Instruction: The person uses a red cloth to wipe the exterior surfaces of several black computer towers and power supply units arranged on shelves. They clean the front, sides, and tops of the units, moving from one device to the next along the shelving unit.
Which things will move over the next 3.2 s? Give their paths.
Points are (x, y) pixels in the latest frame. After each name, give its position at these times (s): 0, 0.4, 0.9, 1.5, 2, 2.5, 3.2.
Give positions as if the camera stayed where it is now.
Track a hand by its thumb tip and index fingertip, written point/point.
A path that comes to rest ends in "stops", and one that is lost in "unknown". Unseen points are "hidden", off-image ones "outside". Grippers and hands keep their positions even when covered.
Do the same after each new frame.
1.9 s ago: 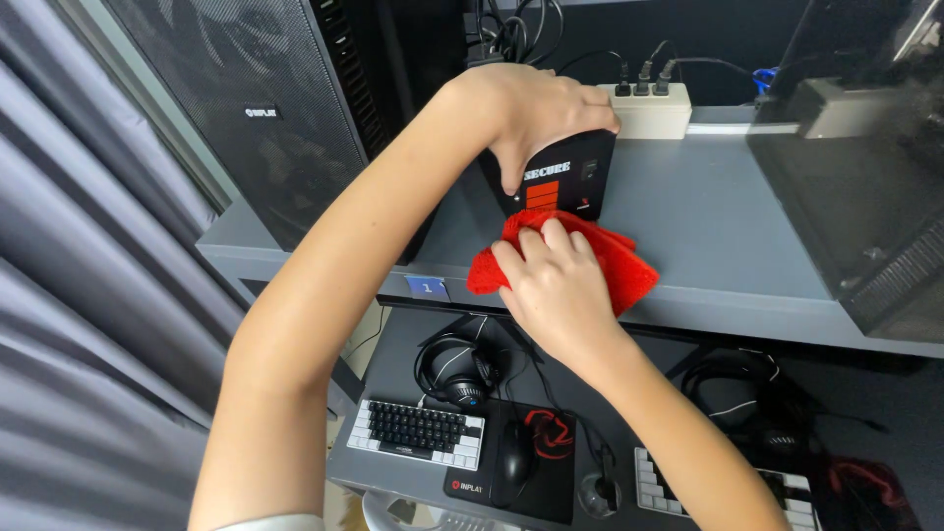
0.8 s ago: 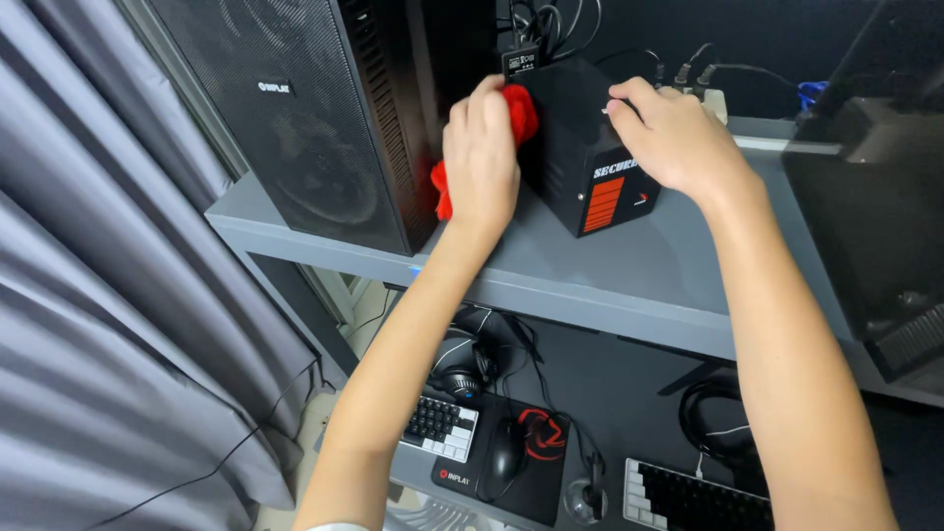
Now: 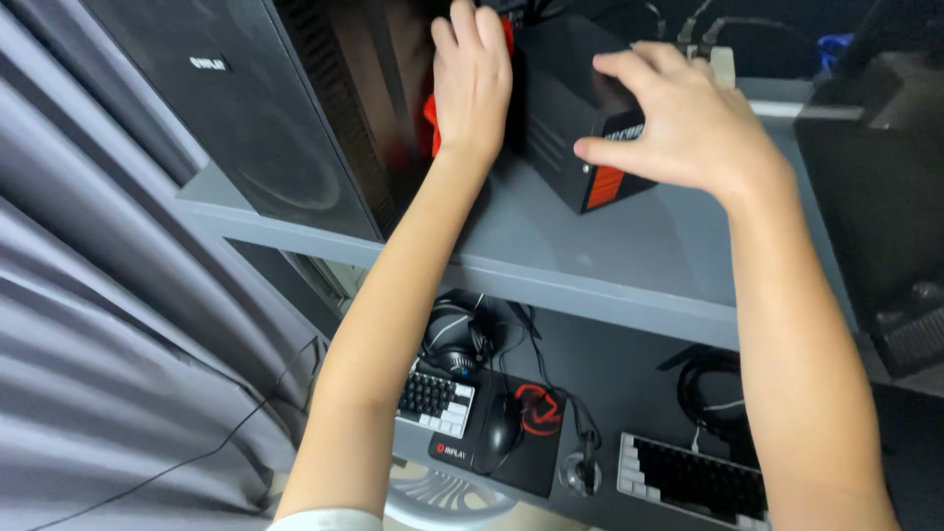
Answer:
red cloth: (454, 96) (493, 98) (514, 111) (592, 199) (552, 145) (558, 215) (415, 304)
small black SECURE power unit: (587, 118) (596, 114) (588, 98) (581, 99) (609, 116) (570, 90) (385, 189)
left hand: (485, 37)/(483, 26) (525, 77)/(507, 73) (539, 68)/(507, 55) (567, 165)/(533, 149) (559, 127)/(521, 70) (580, 262)/(576, 241) (362, 298)/(351, 270)
right hand: (586, 155)/(607, 62) (580, 150)/(595, 55) (591, 149)/(605, 52) (600, 145)/(612, 51) (630, 98)/(616, 64) (619, 144)/(589, 66) (473, 185)/(484, 120)

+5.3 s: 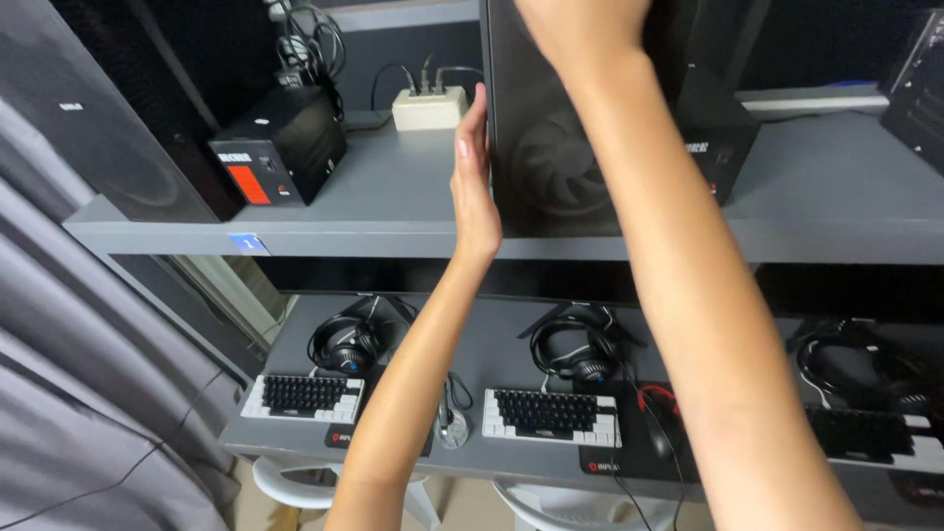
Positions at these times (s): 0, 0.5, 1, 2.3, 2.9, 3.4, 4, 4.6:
red cloth: hidden outside hidden (542, 151) (594, 85) (617, 196) (465, 204) outside
left hand: (455, 139)/(478, 90) (449, 86)/(455, 47) (500, 56)/outside (395, 102)/(461, 37) (426, 146)/(468, 80) (443, 170)/(464, 139) (427, 181)/(445, 154) (512, 9)/outside

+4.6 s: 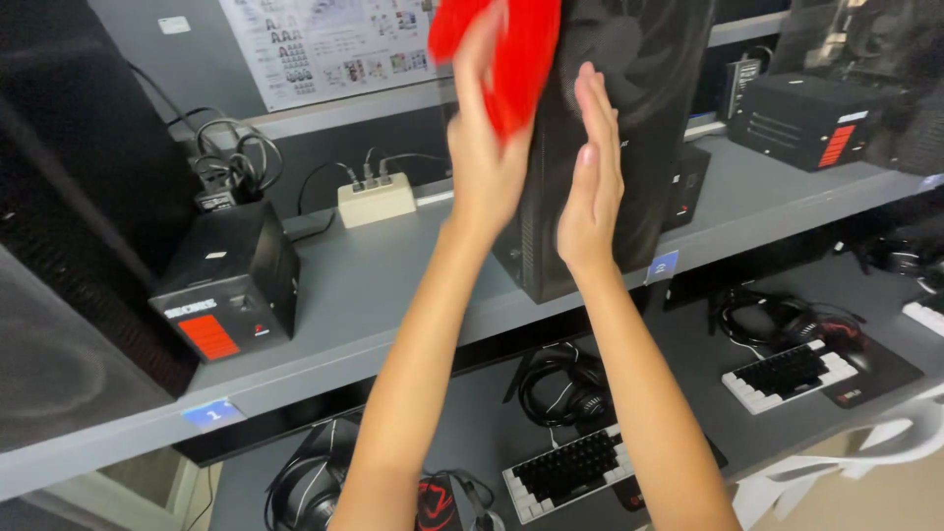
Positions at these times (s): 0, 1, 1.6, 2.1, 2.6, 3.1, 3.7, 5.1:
red cloth: (501, 47) (516, 249) (478, 19) outside (450, 16) (463, 35) (444, 108) (453, 179)
left hand: (528, 108)/(494, 41) (534, 300)/(515, 249) (514, 29)/outside outside outside (505, 58)/(451, 11) (452, 80)/(453, 81) (458, 142)/(446, 149)
right hand: (583, 146)/(581, 80) (557, 142)/(570, 77) (534, 77)/outside (526, 16)/outside (550, 22)/outside (533, 25)/outside (526, 30)/outside unknown

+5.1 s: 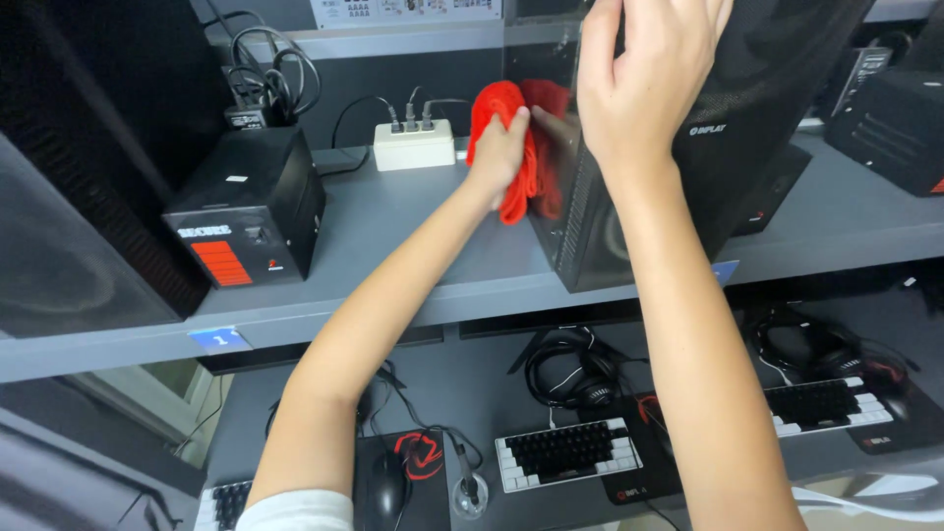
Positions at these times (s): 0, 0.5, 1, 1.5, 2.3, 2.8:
red cloth: (503, 148) (545, 238) (553, 182) (563, 160) (724, 334) (875, 264)
left hand: (517, 106)/(500, 112) (580, 295)/(546, 231) (582, 231)/(557, 159) (592, 213)/(572, 159) (710, 302)/(714, 281) (878, 266)/(865, 231)

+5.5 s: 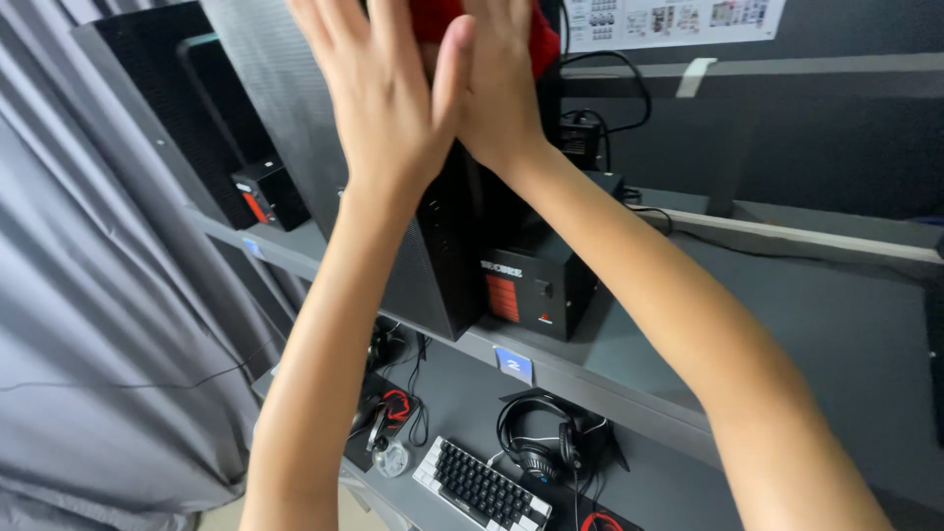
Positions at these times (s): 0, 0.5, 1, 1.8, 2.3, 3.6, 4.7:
red cloth: hidden hidden (491, 94) (518, 124) (441, 198) (797, 247) (584, 184)
small black SECURE power unit: (549, 258) (549, 258) (549, 258) (549, 258) (549, 258) (617, 219) (657, 231)

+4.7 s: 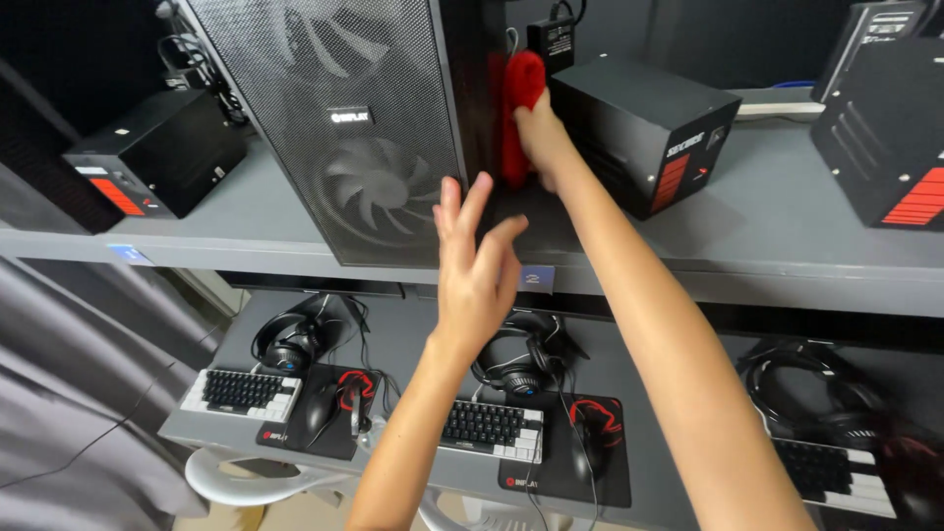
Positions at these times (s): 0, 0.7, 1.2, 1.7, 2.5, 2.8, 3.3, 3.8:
red cloth: (521, 115) (560, 129) (518, 93) (579, 169) (608, 175) (670, 200) (790, 47) (605, 82)
small black SECURE power unit: (643, 136) (643, 136) (619, 123) (599, 118) (582, 99) (590, 128) (590, 128) (603, 139)
left hand: (499, 246)/(518, 218) (517, 152)/(520, 127) (536, 132)/(505, 65) (609, 223)/(564, 141) (615, 242)/(594, 142) (645, 221)/(645, 155) (625, 175)/(568, 104) (597, 182)/(532, 122)
right hand: (518, 111)/(524, 73) (620, 67)/(610, 57) (659, 63)/(654, 60) (648, 85)/(635, 75) (637, 72)/(626, 64) (743, 61)/(665, 62) (796, 19)/outside (580, 76)/(571, 43)

